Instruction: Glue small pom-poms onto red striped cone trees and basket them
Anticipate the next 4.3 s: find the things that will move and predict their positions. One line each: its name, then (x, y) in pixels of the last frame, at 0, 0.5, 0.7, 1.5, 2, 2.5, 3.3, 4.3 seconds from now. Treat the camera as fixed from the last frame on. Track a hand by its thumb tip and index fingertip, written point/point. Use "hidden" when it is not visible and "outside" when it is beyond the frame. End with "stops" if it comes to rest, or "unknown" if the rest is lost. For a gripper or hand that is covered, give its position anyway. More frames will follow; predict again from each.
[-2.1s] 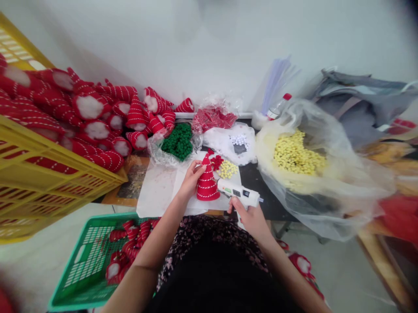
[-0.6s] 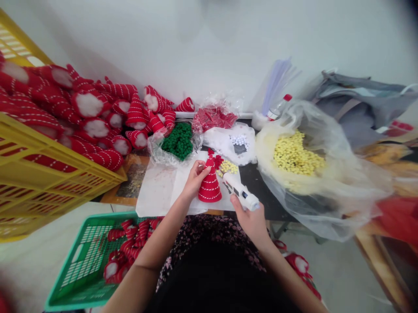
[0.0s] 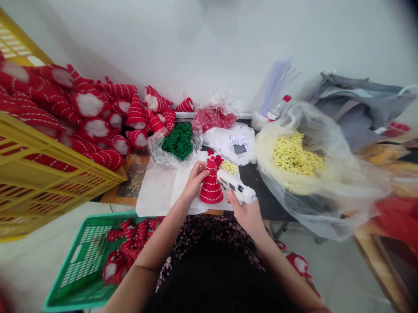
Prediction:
white hot glue gun: (237, 188) (237, 187) (257, 191) (254, 190) stops
red striped cone tree: (211, 184) (211, 183) (204, 179) stops
small yellow pom-pom: hidden hidden hidden hidden (210, 169) (205, 170) (201, 169) hidden
left hand: (211, 172)/(205, 168) (211, 171)/(205, 167) (201, 166)/(196, 163) (197, 165)/(193, 163) (201, 167)/(196, 164) (202, 167)/(197, 165) (197, 166)/(194, 164) (205, 167)/(199, 166)
right hand: (227, 192)/(225, 195) (228, 193)/(227, 194) (249, 188)/(243, 199) (226, 176)/(223, 176) (212, 172)/(209, 172) (209, 172)/(204, 174) (211, 179)/(210, 180) (207, 184)/(203, 186)

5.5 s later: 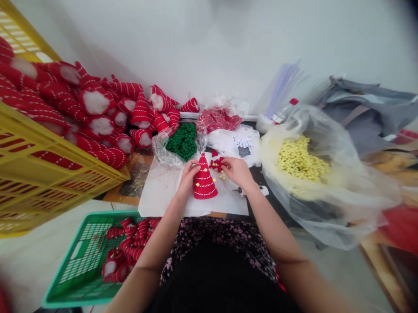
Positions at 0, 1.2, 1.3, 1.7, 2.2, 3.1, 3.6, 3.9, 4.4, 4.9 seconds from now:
small white pom-pom: hidden hidden hidden hidden hidden hidden (215, 180) (208, 183) stops
right hand: (223, 167)/(219, 166) (216, 176)/(211, 177) (220, 179)/(216, 179) (211, 191)/(208, 191) (247, 156)/(243, 156) (245, 150)/(242, 149) (216, 178)/(218, 178) (208, 184)/(207, 185) (213, 191)/(213, 190) (231, 177)/(231, 178)

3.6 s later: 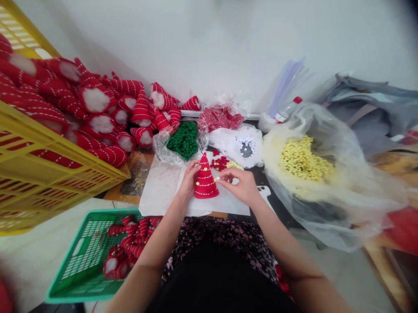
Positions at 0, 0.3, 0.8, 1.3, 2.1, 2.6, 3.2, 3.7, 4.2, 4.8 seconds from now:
small white pom-pom: (216, 180) (209, 183) (207, 183) (207, 183) (206, 184) stops
right hand: (218, 178)/(219, 178) (209, 184)/(208, 185) (214, 191)/(214, 190) (233, 176)/(232, 177) (220, 156)/(218, 158) (191, 150)/(188, 152) (203, 178)/(205, 179) (200, 146)/(197, 145) (194, 151)/(192, 148) (203, 146)/(200, 143)

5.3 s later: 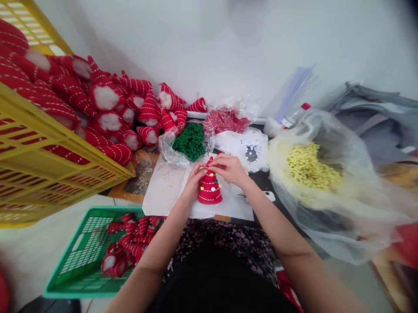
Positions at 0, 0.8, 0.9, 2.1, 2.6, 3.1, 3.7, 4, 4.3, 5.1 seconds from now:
white hot glue gun: (268, 197) (268, 197) (268, 197) (268, 197) (268, 197) (279, 201) (270, 200) (266, 196) (280, 200) (280, 200)
red striped cone tree: hidden hidden hidden hidden (168, 121) (182, 132) (210, 178) (212, 180) (217, 184) (213, 192)
left hand: (208, 171)/(204, 167) (209, 170)/(205, 167) (209, 170)/(205, 166) (137, 201)/(137, 196) (176, 121)/(175, 121) (183, 134)/(165, 112) (211, 174)/(206, 158) (214, 179)/(209, 160) (218, 185)/(216, 170) (209, 178)/(208, 176)
right hand: (209, 167)/(208, 169) (221, 164)/(218, 166) (222, 168)/(220, 170) (270, 201)/(269, 202) (264, 207)/(267, 205) (266, 203)/(269, 210) (258, 198)/(266, 207) (263, 199)/(271, 212) (247, 181)/(246, 183) (212, 180)/(212, 180)

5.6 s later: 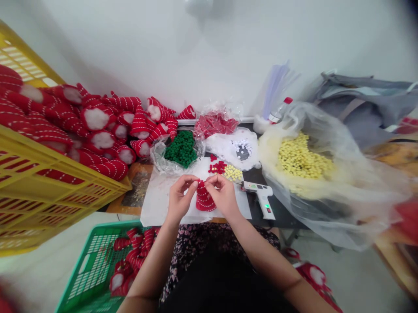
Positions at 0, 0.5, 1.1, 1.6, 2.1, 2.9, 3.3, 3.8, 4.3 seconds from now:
white hot glue gun: (261, 194) (261, 194) (261, 194) (261, 194) (261, 194) (253, 190) (258, 192) (253, 201) (237, 206)
red striped cone tree: (205, 197) (206, 197) (209, 192) (203, 183) (203, 179) (202, 181) (203, 181) (207, 181) (206, 182)
left hand: (198, 182)/(198, 182) (199, 181)/(199, 181) (210, 190)/(208, 177) (200, 175)/(202, 171) (206, 180)/(203, 172) (201, 178)/(200, 172) (204, 173)/(201, 170) (208, 177)/(206, 170) (208, 179)/(205, 171)
right hand: (206, 183)/(207, 186) (206, 183)/(206, 183) (213, 178)/(212, 174) (211, 188)/(208, 176) (208, 196)/(209, 179) (247, 187)/(251, 185) (259, 203)/(267, 198) (242, 211)/(241, 208) (234, 213)/(232, 222)

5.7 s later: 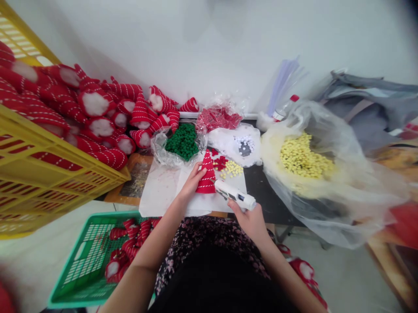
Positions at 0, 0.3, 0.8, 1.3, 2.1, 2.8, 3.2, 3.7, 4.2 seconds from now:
white hot glue gun: (236, 196) (234, 193) (235, 196) (243, 191) (245, 192) (230, 204) (231, 206) (247, 193) (235, 192)
left hand: (207, 169)/(206, 165) (208, 170)/(206, 165) (207, 169)/(205, 164) (206, 170)/(204, 164) (206, 169)/(204, 165) (215, 171)/(208, 168) (217, 172)/(208, 168) (209, 167)/(206, 168) (211, 169)/(207, 168)
right hand: (229, 201)/(228, 200) (229, 199)/(227, 200) (230, 201)/(231, 203) (238, 191)/(234, 204) (239, 196)/(238, 198) (224, 207)/(227, 212) (225, 208)/(229, 215) (238, 197)/(236, 201) (228, 197)/(228, 198)

